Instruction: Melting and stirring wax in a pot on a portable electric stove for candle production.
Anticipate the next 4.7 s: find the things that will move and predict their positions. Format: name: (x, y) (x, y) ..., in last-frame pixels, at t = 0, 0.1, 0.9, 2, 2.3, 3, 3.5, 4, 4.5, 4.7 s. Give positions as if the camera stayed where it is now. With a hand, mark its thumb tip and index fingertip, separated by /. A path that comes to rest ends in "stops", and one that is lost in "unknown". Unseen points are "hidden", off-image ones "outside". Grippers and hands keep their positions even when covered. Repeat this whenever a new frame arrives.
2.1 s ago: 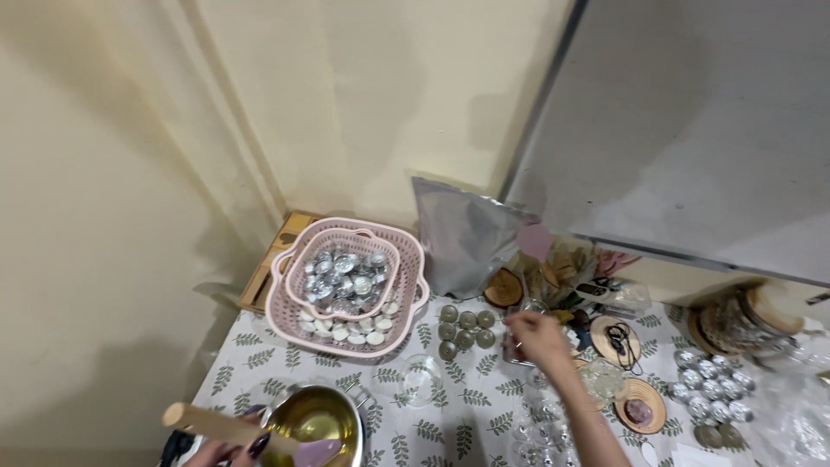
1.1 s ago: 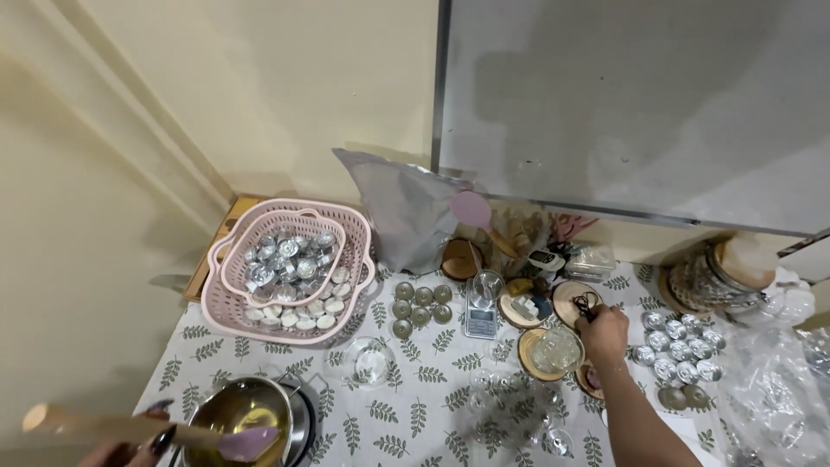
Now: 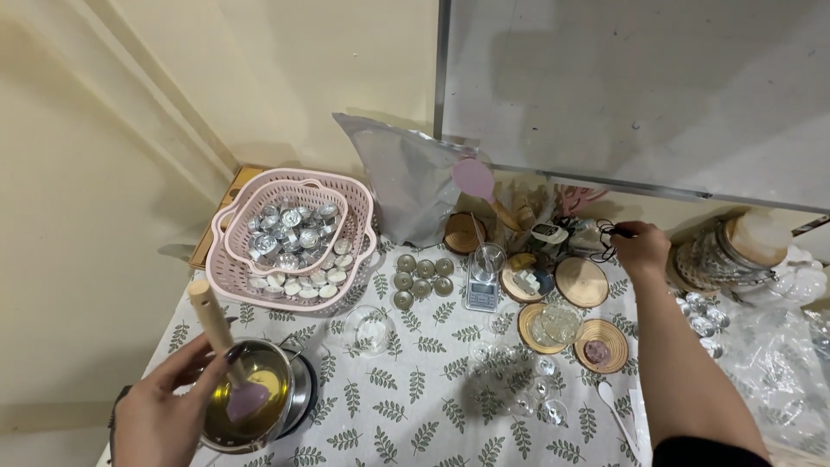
pink silicone spatula with wooden handle: (226, 353) (221, 357) (202, 368) (140, 390) (120, 409) (324, 377) (329, 380) (326, 420) (337, 435) (332, 439)
round wood slice coaster: (581, 282) (581, 282) (583, 276) (382, 399) (377, 406) (364, 426) stops
left hand: (223, 364)/(209, 335) (218, 369)/(203, 344) (191, 383)/(183, 360) (129, 410)/(125, 380) (113, 432)/(113, 395) outside/(191, 436) outside outside outside outside
right hand: (613, 236)/(620, 225) (613, 231)/(618, 219) (566, 302)/(594, 272) (378, 424)/(404, 366) (218, 431)/(244, 377) (338, 371)/(347, 359) (335, 373)/(345, 366) (343, 418)/(346, 412) (341, 434)/(345, 422) (338, 436)/(341, 423)

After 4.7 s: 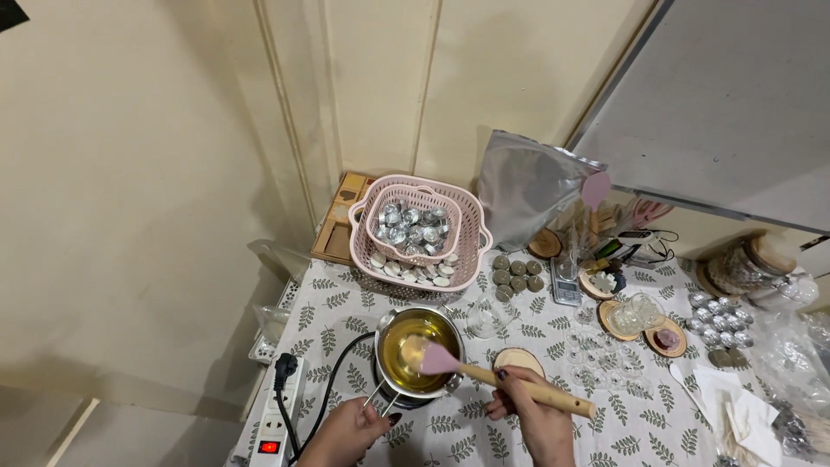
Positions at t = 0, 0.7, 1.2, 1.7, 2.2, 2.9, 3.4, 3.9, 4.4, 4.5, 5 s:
pink silicone spatula with wooden handle: (499, 380) (476, 384) (479, 401) (512, 383) (507, 358) (502, 372) (505, 367) (500, 371) (510, 362) (507, 360) (494, 364)
right hand: (510, 376)/(501, 370) (489, 399)/(481, 390) (485, 416)/(471, 411) (512, 380)/(497, 384) (520, 350)/(502, 352) (516, 367)/(506, 367) (522, 364)/(513, 361) (512, 366)/(502, 364) (526, 360)/(515, 358) (523, 357)/(512, 355) (511, 360)/(503, 357)

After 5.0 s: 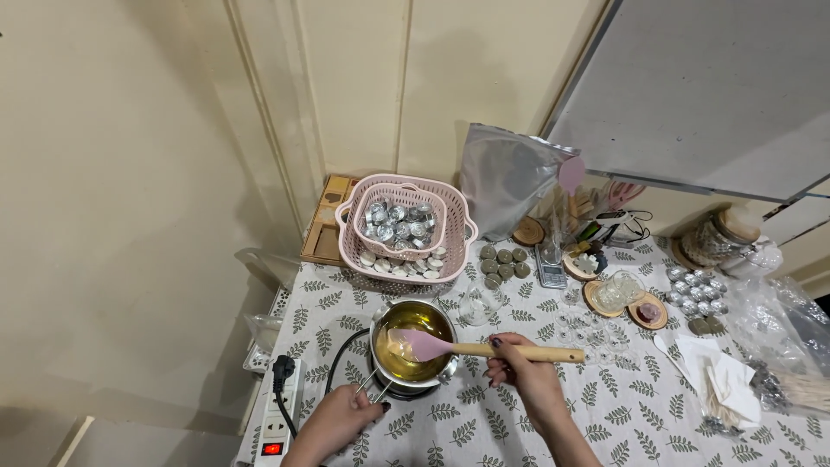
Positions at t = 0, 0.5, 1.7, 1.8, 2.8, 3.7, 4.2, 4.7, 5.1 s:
pink silicone spatula with wooden handle: (485, 349) (505, 342) (491, 346) (486, 351) (500, 354) (515, 345) (524, 348) (532, 353) (505, 371)
right hand: (501, 344)/(493, 341) (520, 336)/(512, 337) (486, 340)/(483, 342) (474, 344)/(475, 350) (493, 337)/(497, 352) (505, 330)/(506, 342) (517, 334)/(518, 344) (527, 338)/(526, 346) (505, 363)/(503, 367)

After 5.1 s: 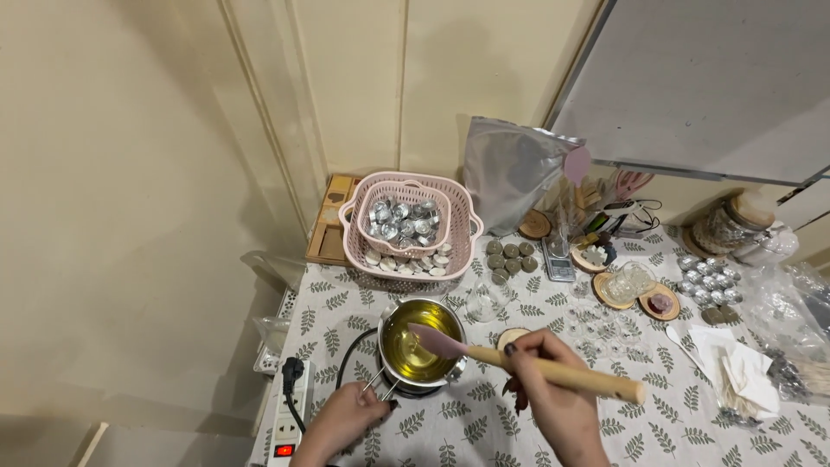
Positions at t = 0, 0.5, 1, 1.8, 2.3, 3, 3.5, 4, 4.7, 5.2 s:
pink silicone spatula with wooden handle: (514, 362) (511, 383) (518, 374) (522, 376) (516, 364) (524, 339) (535, 358) (607, 320) (524, 266) (516, 260)
left hand: (386, 407)/(372, 412) (387, 405)/(371, 409) (385, 408)/(370, 413) (383, 407)/(366, 413) (386, 408)/(371, 412) (386, 412)/(370, 382) (388, 423)/(373, 393) (379, 423)/(367, 402) (381, 417)/(371, 398) (380, 411)/(374, 395)
right hand: (513, 354)/(511, 358) (504, 371)/(498, 373) (513, 364)/(504, 367) (519, 365)/(509, 366) (511, 353)/(502, 353) (525, 331)/(520, 330) (557, 340)/(545, 352) (630, 312)/(616, 322) (524, 254)/(529, 267) (519, 245)/(520, 252)

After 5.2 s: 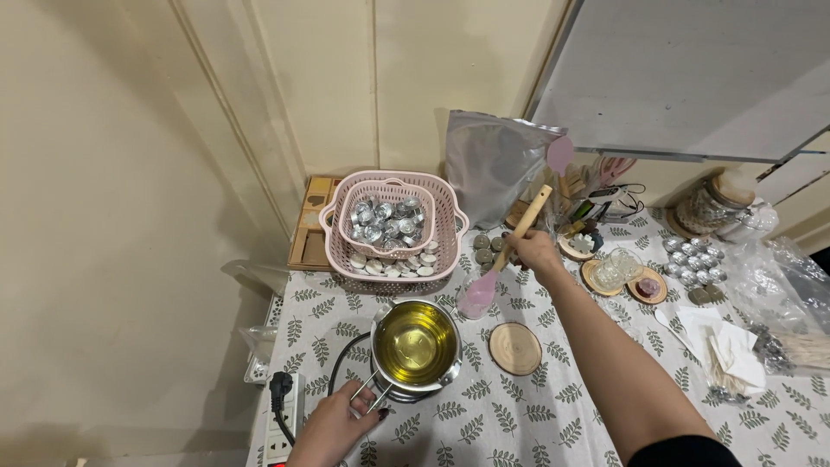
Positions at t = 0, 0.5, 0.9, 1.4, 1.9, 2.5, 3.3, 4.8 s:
left hand: (376, 417)/(368, 401) (378, 421)/(367, 400) (385, 418)/(363, 384) (373, 430)/(363, 365) (381, 440)/(351, 366) (374, 420)/(366, 407) (379, 417)/(370, 407) (381, 428)/(362, 396)
right hand: (508, 237)/(509, 243) (504, 244)/(504, 253) (506, 242)/(508, 246) (511, 252)/(512, 252) (537, 258)/(541, 262) (570, 308)/(560, 306) (511, 238)/(510, 245) (510, 256)/(512, 260)

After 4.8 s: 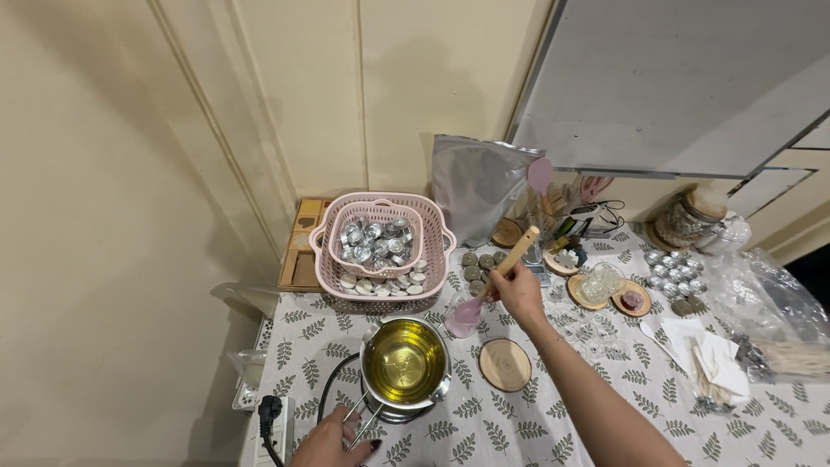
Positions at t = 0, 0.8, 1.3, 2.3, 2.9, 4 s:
pink silicone spatula with wooden handle: (494, 280) (502, 342) (411, 420) hidden (360, 445) (353, 451)
left hand: (370, 450)/(351, 418) (378, 407)/(392, 416) unknown
right hand: (493, 272)/(496, 276) (491, 348)/(487, 340) (432, 451)/(431, 423) (621, 253)/(622, 253) (619, 223)/(613, 219) (602, 228)/(595, 230)

